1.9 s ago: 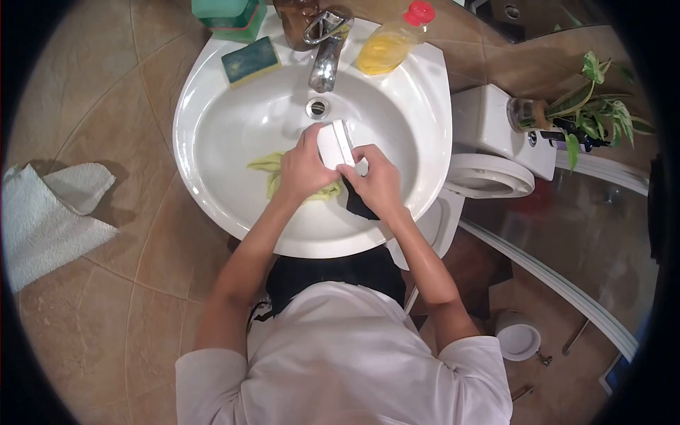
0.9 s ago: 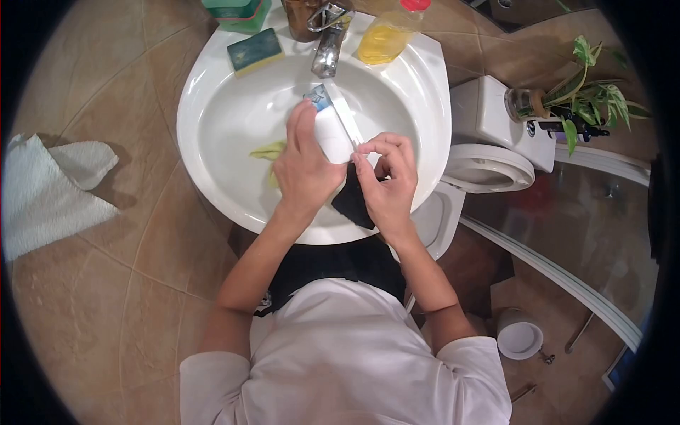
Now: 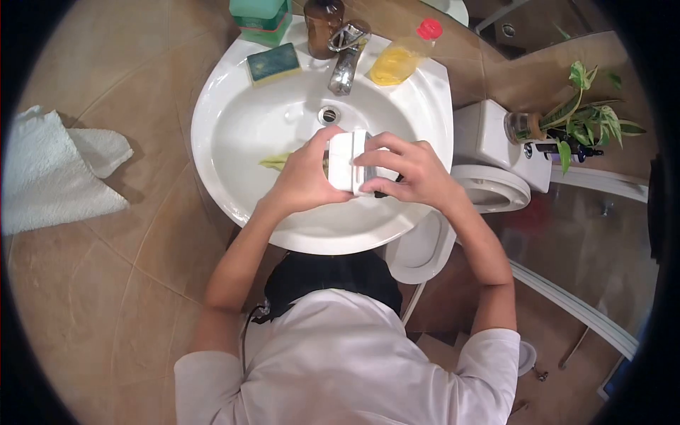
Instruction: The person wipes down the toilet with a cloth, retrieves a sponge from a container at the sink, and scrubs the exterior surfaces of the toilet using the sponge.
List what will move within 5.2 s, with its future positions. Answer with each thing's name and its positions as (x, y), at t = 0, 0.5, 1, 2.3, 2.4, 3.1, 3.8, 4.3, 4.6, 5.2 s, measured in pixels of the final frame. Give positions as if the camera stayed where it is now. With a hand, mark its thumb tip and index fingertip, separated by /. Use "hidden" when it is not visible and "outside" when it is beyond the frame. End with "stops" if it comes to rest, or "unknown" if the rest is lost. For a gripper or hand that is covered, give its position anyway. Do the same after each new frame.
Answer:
white plastic tub of cleaning paste: (340, 161) (338, 165) (325, 147) (373, 170) (378, 175) (436, 307) (351, 193) (340, 187) stops
white tub lid with printed label: (362, 159) (369, 183) (403, 174) hidden hidden (422, 233) hidden hidden hidden hidden
black scouring sponge: (380, 192) hidden hidden (378, 171) (386, 180) (460, 324) (406, 258) (365, 222) (361, 214) (403, 197)
left hand: (353, 194)/(341, 136) (349, 203)/(350, 138) (314, 172)/(304, 123) (376, 205)/(356, 149) (379, 209)/(363, 153) (419, 319)/(427, 283) (347, 203)/(339, 188) (353, 211)/(362, 211) (360, 214)/(363, 212) (401, 203)/(403, 195)
right hand: (371, 179)/(364, 160) (370, 186)/(363, 173) (409, 168)/(409, 155) (376, 185)/(381, 162) (383, 193)/(386, 172) (462, 332)/(468, 321) (405, 265)/(415, 257) (368, 233)/(373, 230) (373, 245)/(379, 238) (393, 252)/(397, 252)

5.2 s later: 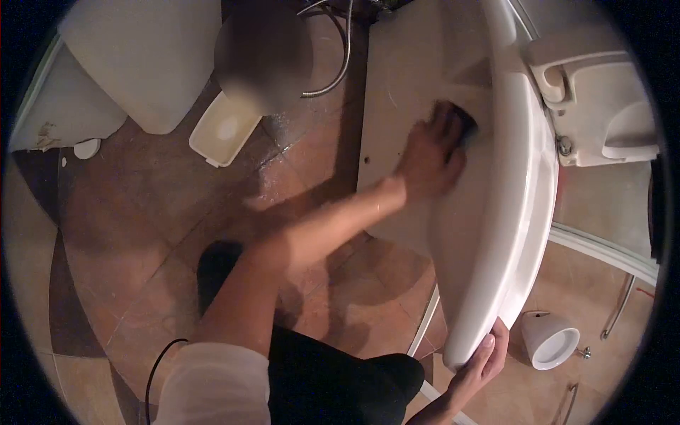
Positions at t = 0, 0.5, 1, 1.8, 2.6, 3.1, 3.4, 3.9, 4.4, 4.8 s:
black scouring sponge: (458, 123) (465, 108) (458, 114) (436, 95) (436, 92) (456, 91) (449, 90) (436, 100) (397, 101) (476, 101)
left hand: (453, 145)/(456, 119) (461, 122)/(462, 105) (461, 141)/(465, 129) (440, 107)/(439, 99) (445, 109)/(445, 104) (454, 103)/(457, 100) (444, 101)/(450, 97) (439, 111)/(436, 107) (407, 100)/(399, 101) (484, 124)/(485, 116)
right hand: (495, 335)/(487, 319) (490, 334)/(484, 319) (491, 337)/(484, 321) (473, 333)/(469, 323) (476, 331)/(478, 316) (484, 335)/(483, 320) (484, 333)/(481, 320) (487, 329)/(484, 316) (485, 335)/(496, 307) (508, 368)/(519, 349)

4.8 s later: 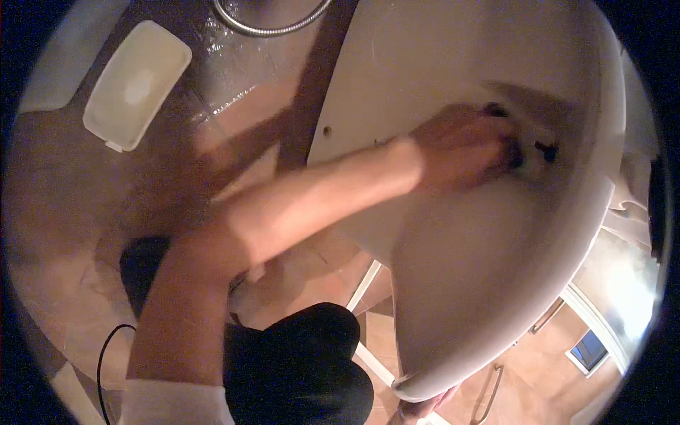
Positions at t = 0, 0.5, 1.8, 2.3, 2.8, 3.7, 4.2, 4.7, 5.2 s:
black scouring sponge: (507, 136) (536, 150) outside outside (426, 36) (415, 83) (400, 82) (473, 94) (447, 114)
left hand: (507, 171)/(508, 156) (510, 159)/(499, 153) outside outside (438, 52)/(429, 44) (409, 105)/(428, 76) (417, 115)/(418, 108) (471, 125)/(474, 115) (452, 143)/(457, 132)
right hand: (448, 386)/(458, 365) (450, 388)/(460, 360) (427, 376)/(436, 353) (417, 357)/(431, 369) (399, 363)/(420, 359) (424, 365)/(425, 337) (429, 372)/(426, 345) (436, 370)/(437, 341) (427, 373)/(426, 341)

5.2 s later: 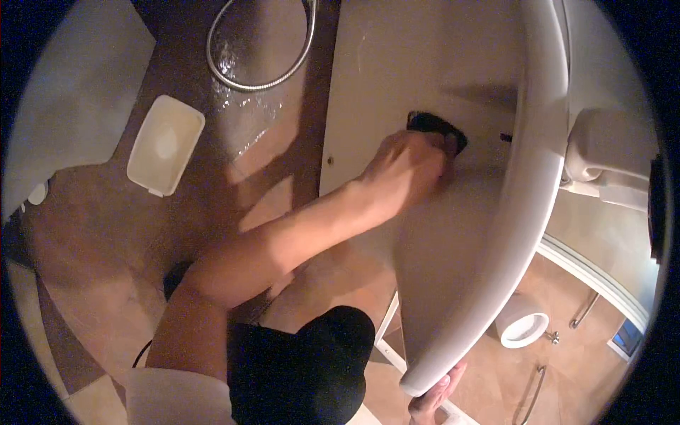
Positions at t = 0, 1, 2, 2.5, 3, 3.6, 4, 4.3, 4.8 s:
black scouring sponge: (438, 130) (458, 109) (372, 91) (389, 144) (338, 81) (339, 110) (336, 78) (314, 87) (308, 120)
left hand: (446, 156)/(450, 144) (466, 144)/(461, 141) (385, 106)/(387, 103) (398, 148)/(393, 165) (339, 82)/(330, 92) (334, 110)/(331, 126) (339, 84)/(332, 98) (324, 112)/(321, 113) (306, 149)/(308, 140)
right hand: (447, 378)/(447, 348) (457, 395)/(467, 362) (454, 395)/(469, 358) (442, 398)/(457, 385) (455, 380)/(462, 355) (447, 388)/(465, 376) (442, 400)/(468, 398) (436, 394)/(459, 391) (438, 386)/(467, 389)

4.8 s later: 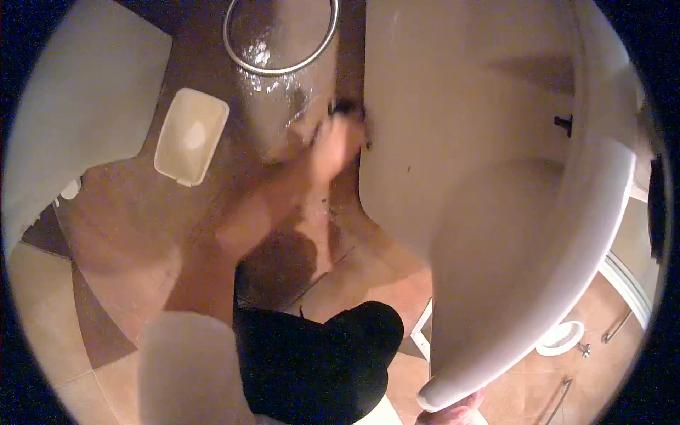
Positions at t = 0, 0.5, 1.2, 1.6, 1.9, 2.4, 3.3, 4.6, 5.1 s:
black scouring sponge: (346, 109) (383, 103) (400, 157) (420, 121) (388, 83) (404, 99) (388, 79) (433, 90) (447, 79)
left hand: (347, 138)/(348, 129) (389, 99)/(383, 112) (412, 168)/(413, 159) (429, 134)/(424, 136) (400, 87)/(395, 101) (418, 105)/(412, 116) (401, 81)/(399, 93) (447, 92)/(438, 119) (465, 111)/(470, 97)
right hand: (448, 390)/(475, 399) (441, 396)/(457, 392) (435, 403)/(454, 417) (450, 402)/(468, 405) (466, 394)/(477, 377) (458, 394)/(470, 400) (451, 398)/(468, 407) (456, 386)/(473, 391) (463, 399)/(484, 407)

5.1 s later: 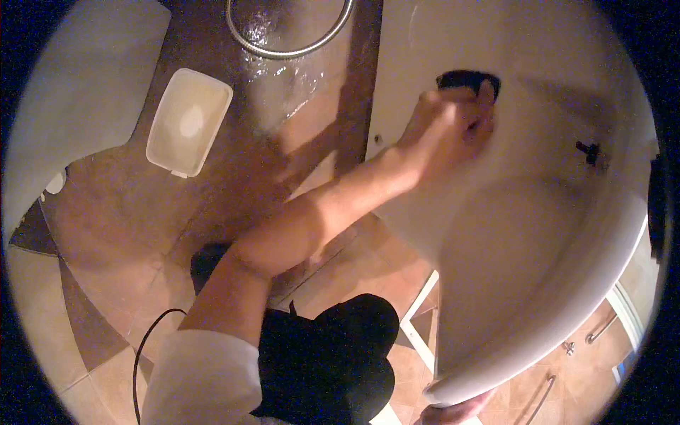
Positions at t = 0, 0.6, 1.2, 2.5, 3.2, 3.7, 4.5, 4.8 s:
black scouring sponge: (469, 84) (486, 112) (505, 104) (543, 112) (420, 90) (399, 82) (393, 84) (409, 91)
left hand: (483, 118)/(489, 105) (496, 154)/(508, 131) (513, 152)/(515, 142) (539, 162)/(545, 156) (435, 101)/(424, 112) (404, 85)/(399, 103) (403, 84)/(397, 101) (421, 99)/(411, 113)
right hand: (462, 393)/(481, 400) (459, 393)/(468, 390) (461, 388)/(459, 389) (457, 393)/(467, 392) (468, 396)/(485, 387) (464, 386)/(479, 386) (458, 398)/(472, 394) (462, 391)/(473, 387)

